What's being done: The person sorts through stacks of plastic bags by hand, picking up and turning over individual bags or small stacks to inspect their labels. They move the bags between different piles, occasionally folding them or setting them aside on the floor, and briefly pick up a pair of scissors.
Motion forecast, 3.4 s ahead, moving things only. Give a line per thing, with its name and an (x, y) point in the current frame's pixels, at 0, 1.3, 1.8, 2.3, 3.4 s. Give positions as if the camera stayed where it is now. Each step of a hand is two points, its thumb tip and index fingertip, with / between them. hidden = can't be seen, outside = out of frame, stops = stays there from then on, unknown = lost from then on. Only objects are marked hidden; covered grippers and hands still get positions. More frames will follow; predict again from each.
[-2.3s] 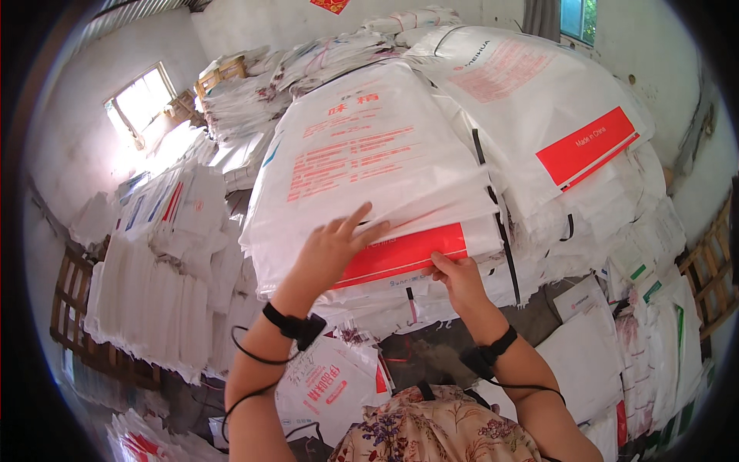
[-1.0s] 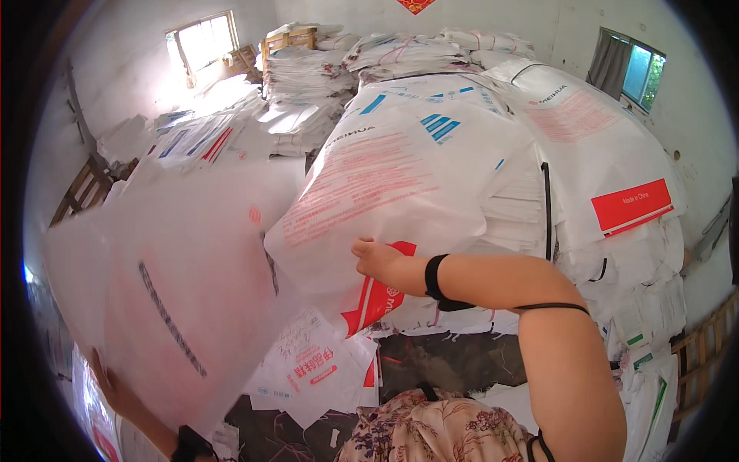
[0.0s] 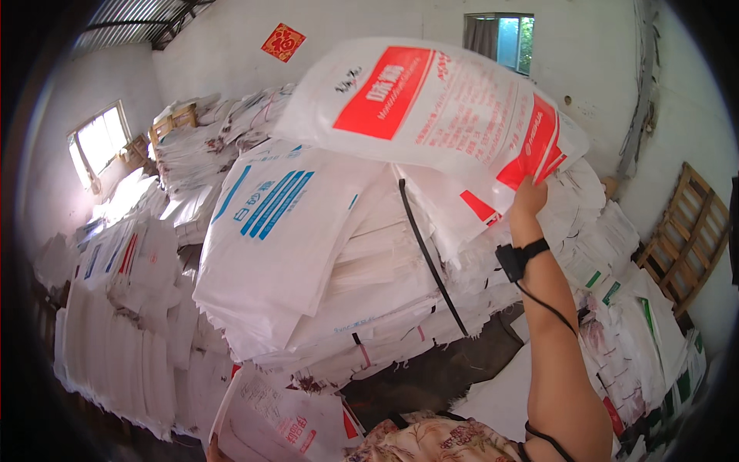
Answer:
white bag with orange-red lettering: (271, 422) outside outside outside hidden
white bag with red label panels: (433, 110) (440, 172) (344, 293) hidden hidden
left hand: (217, 450)/(214, 437) outside outside unknown
right hand: (529, 174)/(532, 178) (525, 156)/(518, 153) unknown

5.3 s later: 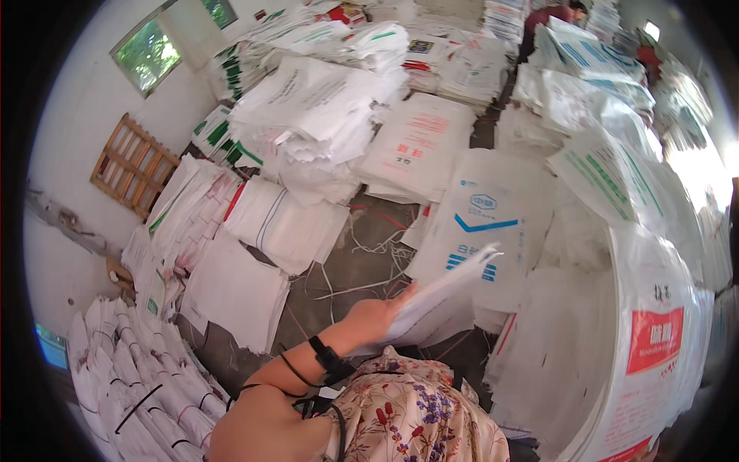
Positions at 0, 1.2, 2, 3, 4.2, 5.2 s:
white bag with orange-red lettering: (439, 306) (407, 289) (378, 224) (464, 108) (437, 122) (437, 122)
white bag with red label panels: (647, 364) (664, 308) stops
left hand: (394, 313)/(414, 288) (409, 282)/(414, 278) (340, 202)/(342, 202) (327, 147)/(331, 144) (336, 154)/(340, 154) (362, 42)/(361, 43)
right hand: (651, 429)/(656, 423) (438, 278)/(428, 273) (384, 205)/(380, 200) (464, 41)/(464, 39) (401, 192)/(400, 195) (414, 191)/(414, 196)

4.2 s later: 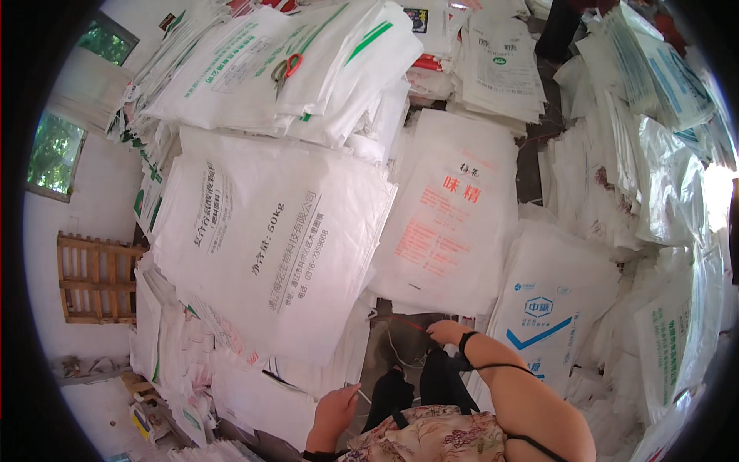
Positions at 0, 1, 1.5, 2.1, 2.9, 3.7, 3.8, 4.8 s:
red and grey scissors: (285, 73) (291, 43) (358, 110) (493, 280) (465, 296) (420, 306) (413, 305) (269, 254)
white bag with green print: (681, 341) (681, 341) (681, 341) (681, 341) (712, 329) hidden hidden hidden
left hand: (355, 398)/(358, 387) (302, 66)/(300, 66) (357, 153)/(359, 159) (458, 283)/(460, 285) (439, 304)/(440, 310) (401, 320)/(408, 326) (395, 317)/(403, 322) (278, 268)/(285, 269)
right hand: (432, 335)/(430, 332) (455, 353)/(453, 350) (521, 332)/(518, 330) (638, 396)/(635, 389) (692, 301)/(689, 293) unknown

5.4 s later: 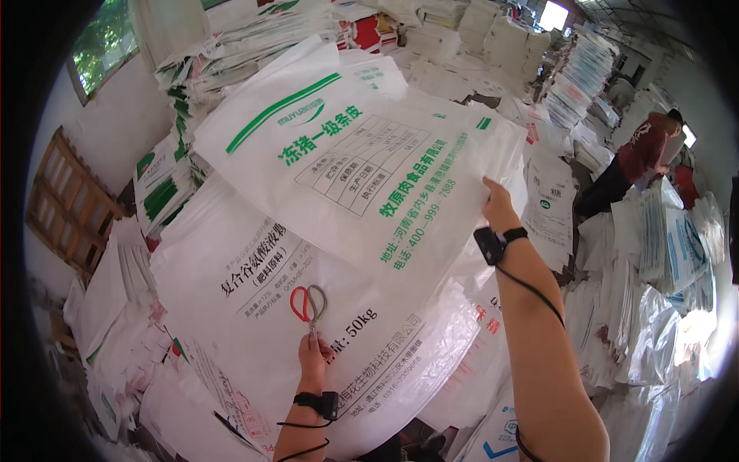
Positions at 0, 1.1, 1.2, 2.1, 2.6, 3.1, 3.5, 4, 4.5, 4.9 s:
red and grey scissors: (309, 313) (317, 314) (312, 318) (435, 173) (407, 155) (407, 155) hidden hidden hidden hidden
white bag with green print: (364, 167) (409, 142) (407, 143) (401, 144) (401, 144) (401, 144) (401, 144) hidden hidden hidden
left hand: (314, 335)/(322, 338) (317, 344)/(326, 345) (317, 343)/(326, 344) (433, 196)/(423, 190) (327, 406)/(310, 383) outside outside outside outside outside
right hand: (487, 174)/(484, 174) (520, 178)/(532, 162) (519, 187)/(535, 175) (483, 433)/(479, 425) (456, 460)/(451, 450) outside/(454, 458) outside outside outside outside

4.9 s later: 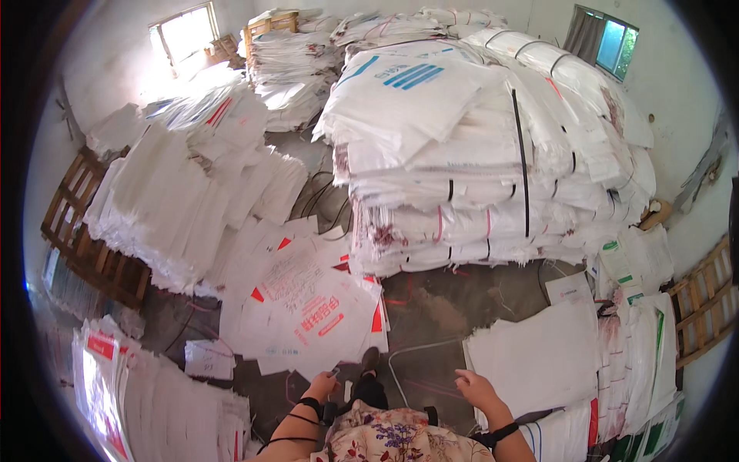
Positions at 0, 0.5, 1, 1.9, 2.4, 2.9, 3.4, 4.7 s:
white sugar bags with blue print: (404, 92) (404, 92) (406, 82) (429, 111) (417, 132) (430, 145) (436, 127) (416, 107)
left hand: (334, 380)/(337, 380) (357, 212)/(359, 190) (384, 127)/(397, 99) (540, 159)/(547, 150) (342, 165)/(328, 155) (371, 215)/(376, 215) (414, 188)/(408, 180) (382, 109)/(367, 102)
right hand: (459, 385)/(459, 375) (440, 201)/(444, 165) (464, 109)/(454, 102) (449, 181)/(456, 160) (546, 129)/(549, 120) (461, 215)/(455, 180) (470, 156)/(466, 140) (402, 107)/(404, 101)

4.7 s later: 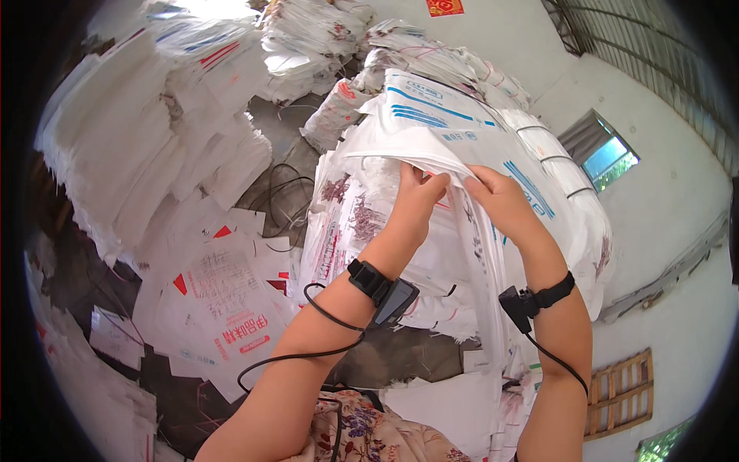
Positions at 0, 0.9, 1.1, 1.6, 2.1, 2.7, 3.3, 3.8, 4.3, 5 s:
white sugar bags with blue print: (491, 196) (488, 215) (489, 215) (471, 214) (494, 217) (483, 208) (485, 219) (466, 297) (439, 454) outside
white bag with orange-red lettering: hidden hidden hidden hidden hidden (430, 261) hidden hidden hidden (427, 429)
left hand: (449, 173)/(422, 143) (412, 167)/(412, 165) (428, 173)/(417, 160) (399, 178)/(398, 173) (430, 180)/(436, 176) (407, 214)/(406, 209) (447, 278)/(448, 271) (417, 399)/(426, 390) (420, 445)/(431, 439) (440, 373)/(446, 369)
right hand: (470, 181)/(467, 170) (463, 203)/(435, 181) (471, 199)/(445, 175) (519, 184)/(495, 166) (471, 214)/(473, 194) (493, 214)/(486, 199) (464, 294)/(476, 266) outside/(488, 438) outside outside

